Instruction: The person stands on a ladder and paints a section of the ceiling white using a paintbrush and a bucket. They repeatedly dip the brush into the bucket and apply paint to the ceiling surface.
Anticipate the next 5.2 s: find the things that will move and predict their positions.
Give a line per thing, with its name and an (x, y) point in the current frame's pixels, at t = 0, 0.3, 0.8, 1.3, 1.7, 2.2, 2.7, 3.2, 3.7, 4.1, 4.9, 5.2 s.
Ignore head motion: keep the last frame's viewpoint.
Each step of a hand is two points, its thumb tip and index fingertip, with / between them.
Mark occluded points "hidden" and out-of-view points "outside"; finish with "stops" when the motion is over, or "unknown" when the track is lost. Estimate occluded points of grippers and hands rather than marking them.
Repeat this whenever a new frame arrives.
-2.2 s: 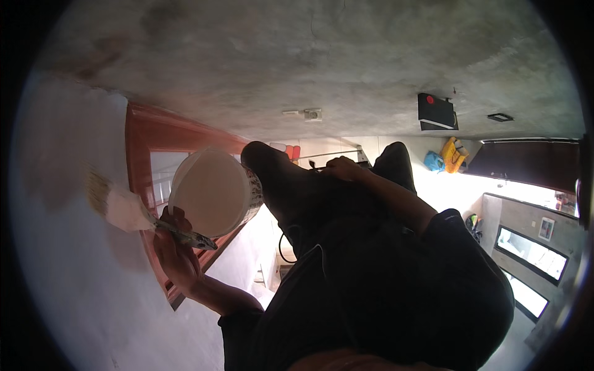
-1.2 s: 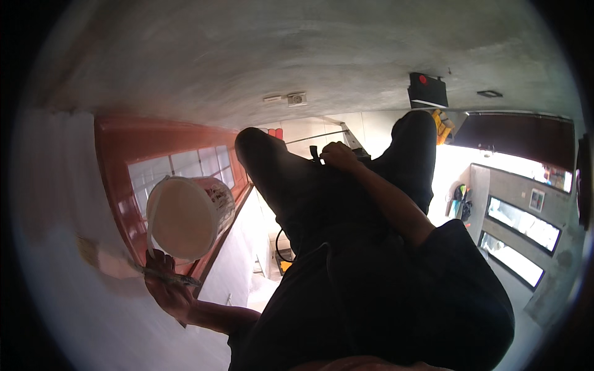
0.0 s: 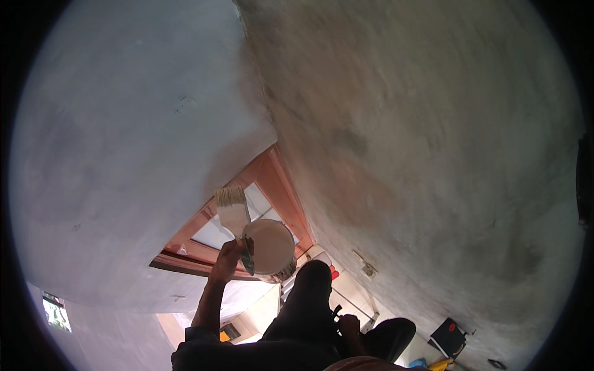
wide paintbrush: (236, 221) (242, 215) (249, 222) (246, 232) (249, 226) (252, 219) (234, 243) (223, 242) (220, 243) (221, 256) (211, 244) (210, 251)
white paint bucket with red label: (270, 249) (276, 239) (279, 246) (285, 258) (282, 249) (289, 237) (272, 259) (269, 253) (264, 252) (262, 264) (262, 255) (257, 256)
left hand: (241, 241)/(250, 254) (247, 235)/(257, 247) (253, 243)/(264, 253) (252, 256)/(263, 270) (253, 252)/(264, 265) (251, 244)/(266, 251) (241, 268)/(253, 277) (226, 265)/(241, 277) (223, 267)/(235, 279) (217, 281)/(233, 282) (214, 269)/(233, 273) (212, 274)/(230, 279)
right hand: (337, 322)/(340, 323) (338, 323)/(340, 324) (331, 325)/(336, 326) (327, 327)/(332, 327) (327, 323)/(329, 323) (332, 338)/(332, 335) (330, 339)/(334, 334) (332, 344)/(334, 337) (336, 337)/(343, 335) (337, 343)/(343, 338) (345, 353)/(358, 343) (342, 357)/(357, 341)

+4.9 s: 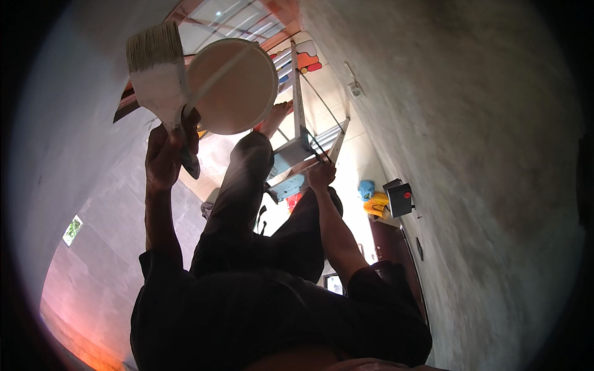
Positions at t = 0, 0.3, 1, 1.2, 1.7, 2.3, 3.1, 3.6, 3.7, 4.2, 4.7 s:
wide paintbrush: (163, 91) (164, 100) (203, 108) (230, 104) (227, 74) hidden hidden hidden hidden hidden hidden
white paint bucket with red label: (231, 87) (224, 90) (235, 111) (255, 118) (275, 114) (259, 52) (263, 150) (169, 235) (118, 233) (98, 342) hidden
left hand: (172, 129)/(196, 115) (171, 137)/(194, 123) (208, 156)/(219, 148) (230, 152)/(239, 146) (244, 125)/(269, 118) (230, 18)/(241, 6) (225, 116)/(254, 115) (85, 322)/(74, 255) unknown
right hand: (312, 168)/(325, 159) (308, 172)/(324, 157) (320, 149)/(325, 135) (290, 171)/(290, 162) (242, 159)/(237, 153) unknown

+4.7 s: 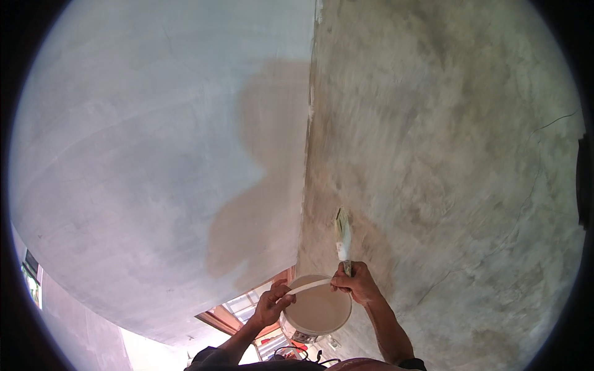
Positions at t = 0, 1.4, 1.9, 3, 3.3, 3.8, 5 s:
wide paintbrush: (343, 241) (347, 296) (308, 306) (313, 287) (311, 285) (297, 307) (317, 289)
white paint bucket with red label: (316, 308) (300, 300) (300, 298) (298, 293) (296, 293) (295, 298) (293, 302)
left hand: (292, 297)/(294, 299) (269, 279)/(277, 287) (276, 283)/(284, 291) (275, 276)/(283, 283) (274, 273)/(282, 281) (273, 278)/(281, 285) (259, 279)/(268, 286)
right hand: (332, 279)/(342, 279) (381, 304)/(380, 293) (326, 316)/(320, 307) (329, 297)/(332, 291) (331, 295)/(333, 290) (316, 308)/(315, 304) (325, 305)/(328, 297)

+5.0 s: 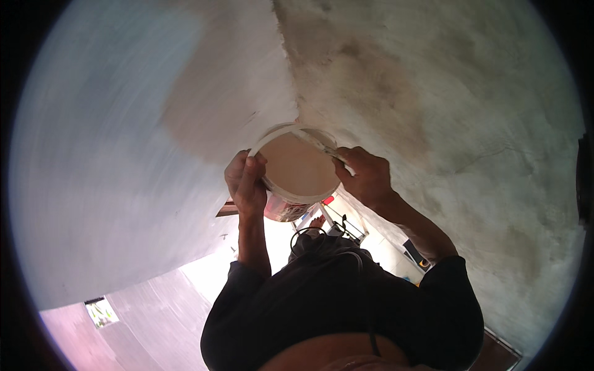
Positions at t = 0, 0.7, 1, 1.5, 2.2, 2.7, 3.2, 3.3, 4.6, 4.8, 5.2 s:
wide paintbrush: (321, 145) (310, 142) (304, 166) (312, 136) (310, 146) (366, 79) hidden hidden hidden hidden hidden
white paint bucket with red label: (296, 171) (285, 168) (287, 166) (287, 164) (287, 164) (281, 163) (284, 159) (282, 163) (279, 178) (279, 176) (285, 173)
left hand: (248, 157)/(262, 160) (239, 154)/(254, 157) (244, 147)/(259, 152) (242, 148)/(256, 152) (246, 148)/(248, 165) (239, 139)/(251, 143) (239, 134)/(251, 138) (239, 138)/(251, 142) (255, 175)/(250, 165) (253, 175)/(253, 164) (264, 180)/(259, 165)
right hand: (335, 163)/(336, 152) (329, 158)/(329, 146) (330, 165)/(327, 156) (333, 153)/(331, 144) (330, 160)/(330, 148) (439, 98)/(436, 84) unknown

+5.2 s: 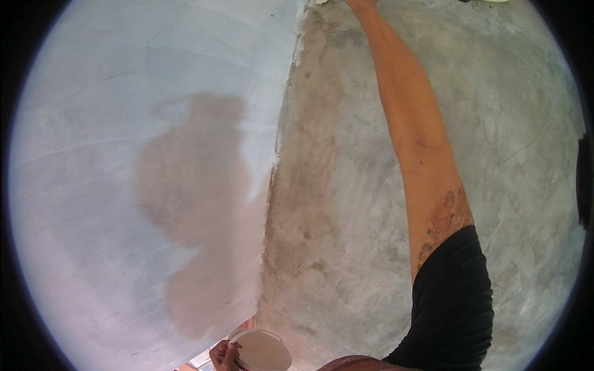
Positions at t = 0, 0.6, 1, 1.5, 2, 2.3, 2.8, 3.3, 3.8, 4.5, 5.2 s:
wide paintbrush: hidden hidden hidden hidden (325, 25) (312, 87) (332, 31) hidden hidden hidden hidden
white paint bucket with red label: (261, 352) (267, 348) (265, 351) (270, 355) (278, 362) (279, 365) (278, 365) (280, 365) (275, 356) (286, 356) (287, 353)
left hand: (241, 355)/(237, 343) (249, 355)/(241, 339) (245, 355)/(241, 341) (248, 353)/(247, 342) (248, 347)/(254, 353) (249, 348)/(256, 353) (249, 346)/(255, 353) (254, 351)/(260, 356) (257, 362)/(249, 346) (265, 346)/(262, 337) (266, 354)/(263, 337)
right hand: outside outside outside outside (374, 35)/(362, 41) (351, 110)/(334, 111) (349, 54)/(349, 59) outside outside (471, 3)/(482, 1) unknown

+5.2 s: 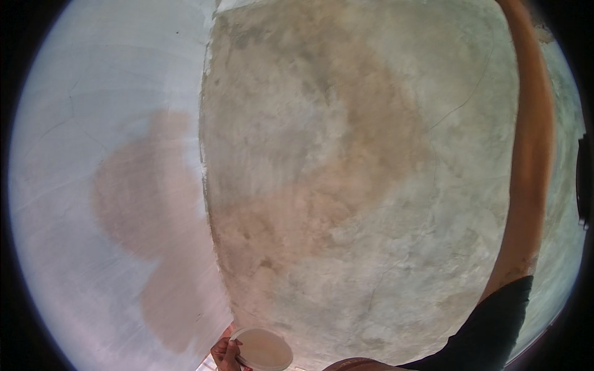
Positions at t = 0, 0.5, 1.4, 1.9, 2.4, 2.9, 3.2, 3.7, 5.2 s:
white paint bucket with red label: (262, 351) (265, 350) (265, 347) (259, 357) (250, 353) (264, 349) (266, 345) (267, 341) (272, 352)
left hand: (242, 355)/(236, 340) (234, 344)/(235, 337) (244, 350)/(237, 337) (241, 361)/(236, 348) (233, 360)/(226, 350) (244, 350)/(240, 339) (245, 346)/(236, 335) (234, 337)/(238, 337) (244, 337)/(250, 342)
right hand: outside outside outside outside outside outside (488, 0)/outside unknown

